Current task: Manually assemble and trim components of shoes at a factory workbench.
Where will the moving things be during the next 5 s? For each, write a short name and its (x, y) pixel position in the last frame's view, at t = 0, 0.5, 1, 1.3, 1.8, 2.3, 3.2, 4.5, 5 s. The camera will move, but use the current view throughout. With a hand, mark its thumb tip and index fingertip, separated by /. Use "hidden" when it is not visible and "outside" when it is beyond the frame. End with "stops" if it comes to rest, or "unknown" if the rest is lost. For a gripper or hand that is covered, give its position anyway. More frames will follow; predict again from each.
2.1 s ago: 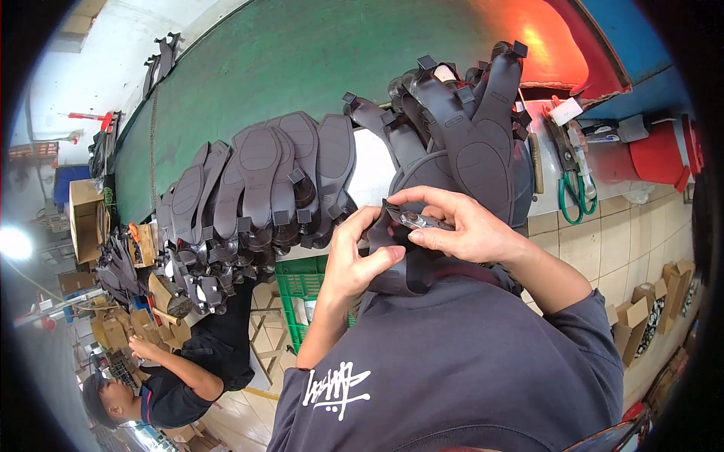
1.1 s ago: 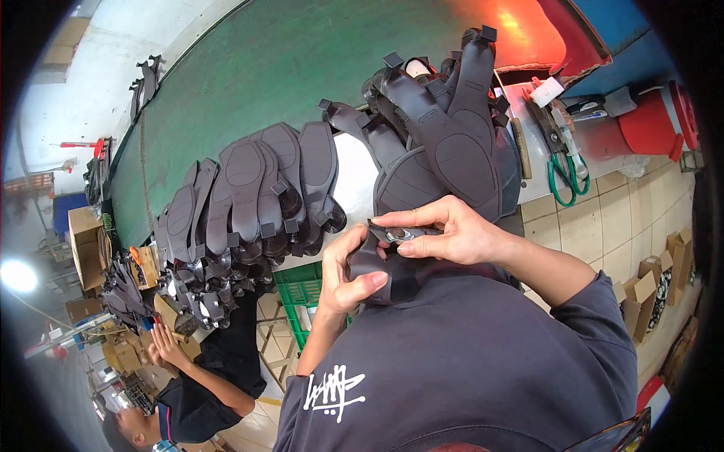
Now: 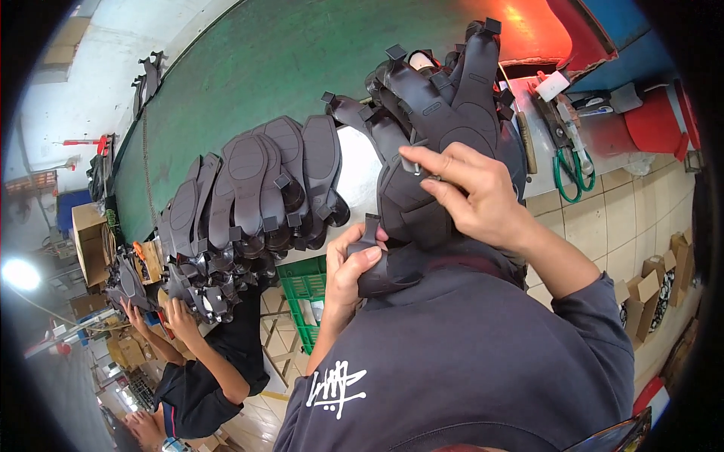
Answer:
utility knife: (413, 166) (413, 227) (414, 226) (414, 226) (415, 224) (412, 230) (463, 202) (480, 129) (469, 147)
black heeled shoe sole: (385, 268) (386, 267) (388, 268) (388, 268) (388, 268) (387, 271) (387, 268) (193, 211) (187, 198)
black heeled shoe sole: (441, 122) (441, 122) (441, 122) (441, 122) (441, 122) (441, 122) (441, 122) (439, 125) (407, 131)
left hand: (376, 254)/(384, 237) (390, 264)/(393, 237) (395, 266)/(394, 238) (395, 265)/(394, 237) (394, 263)/(395, 235) (397, 271)/(389, 242) (388, 254)/(392, 230) (181, 261)/(183, 282) (200, 248)/(164, 247)
right hand: (434, 185)/(411, 150) (414, 248)/(386, 210) (417, 247)/(390, 211) unknown

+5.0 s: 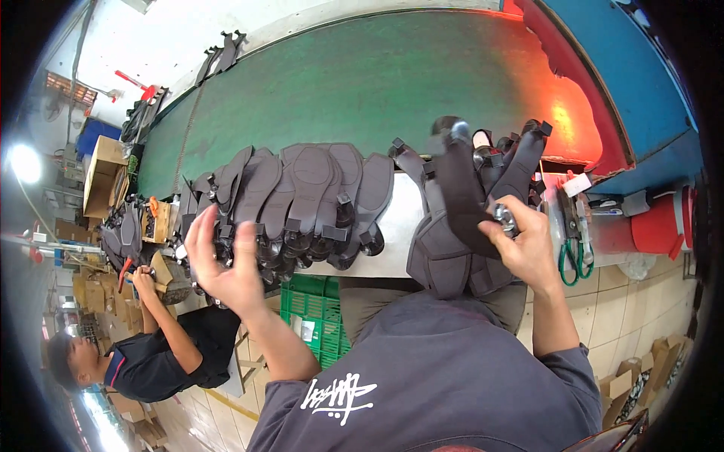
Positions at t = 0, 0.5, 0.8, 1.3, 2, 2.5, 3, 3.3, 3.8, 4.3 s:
utility knife: (505, 218) (459, 263) (453, 268) (562, 188) (557, 202) (560, 214) (562, 226) stops
thin metal file: hidden hidden hidden hidden hidden (563, 213) (430, 293) (426, 304) (426, 313) (429, 313)
black heeled shoe sole: (462, 192) (415, 241) (410, 247) (394, 268) (402, 275) (395, 286) (409, 302) (403, 313) (403, 326) (404, 327)
left hand: (251, 224)/(216, 208) (433, 235)/(427, 189) (434, 243)/(424, 202) (411, 257)/(411, 202) (424, 297)/(423, 236) (409, 287)/(417, 249) (425, 311)/(429, 268) (419, 326)/(426, 296) (419, 342)/(425, 314) (418, 344)/(426, 317)
right hand: (485, 226)/(495, 216) (430, 274)/(442, 265) (427, 279)/(438, 267) (553, 195)/(565, 165) (541, 220)/(546, 205) (560, 229)/(568, 188) (434, 301)/(428, 254) (428, 312)/(419, 276) (430, 321)/(417, 291) (431, 320)/(419, 292)

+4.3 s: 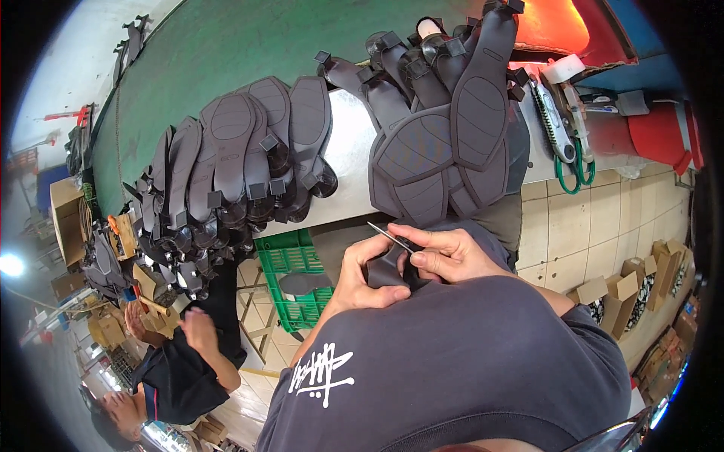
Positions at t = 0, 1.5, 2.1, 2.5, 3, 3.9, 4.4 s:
thin metal file: (409, 250) (458, 173) (435, 185) (396, 235) (437, 211) (428, 175) (408, 188)
black heeled shoe sole: (385, 272) (200, 174) stops
black heeled shoe sole: (305, 282) (305, 282) (305, 282) (267, 277) (376, 220) (378, 211) (386, 217)
left hand: (404, 295)/(407, 257) (191, 262)/(173, 259) (341, 287)/(331, 277) (289, 277)/(252, 302) (375, 187)/(359, 146) (398, 219)/(371, 154) (408, 235)/(393, 182)
right hand: (413, 260)/(391, 228) (449, 164)/(431, 140) (427, 177)/(406, 153) (379, 273)/(340, 213) (400, 242)/(397, 223) (428, 174)/(406, 149) (411, 194)/(384, 146)

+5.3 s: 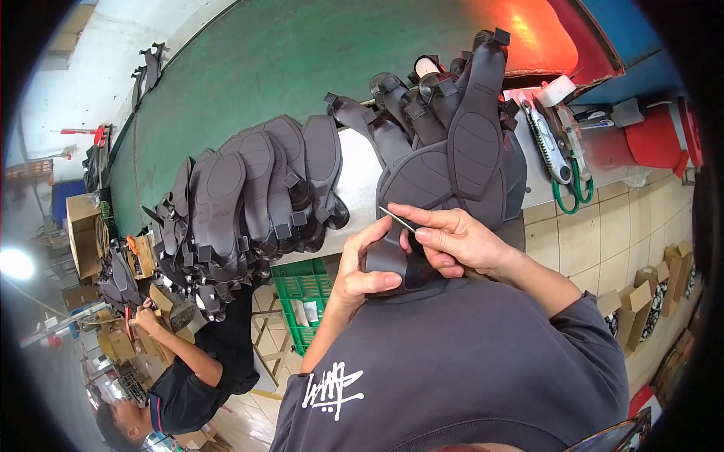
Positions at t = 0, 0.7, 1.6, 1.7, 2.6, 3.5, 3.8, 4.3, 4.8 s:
thin metal file: (415, 231) (425, 242) (425, 242) (424, 244) (427, 247) (451, 210) (525, 138) (508, 156) (515, 166)
black heeled shoe sole: (387, 260) (385, 265) (389, 271) (390, 273) (390, 276) (377, 270) (181, 150) (205, 207) (200, 208)
left hand: (393, 280)/(403, 236) (394, 262)/(404, 212) (400, 230)/(404, 209) (399, 233)/(403, 214) (403, 236)/(408, 226) (384, 235)/(390, 212) (165, 243)/(139, 252) (205, 263)/(190, 250) (379, 212)/(355, 163)
right hand: (419, 234)/(391, 211) (428, 248)/(401, 197) (427, 250)/(399, 206) (426, 251)/(399, 209) (430, 259)/(399, 220) (451, 226)/(421, 210) (499, 134)/(506, 122) (478, 161)/(502, 107) (483, 177)/(499, 129)

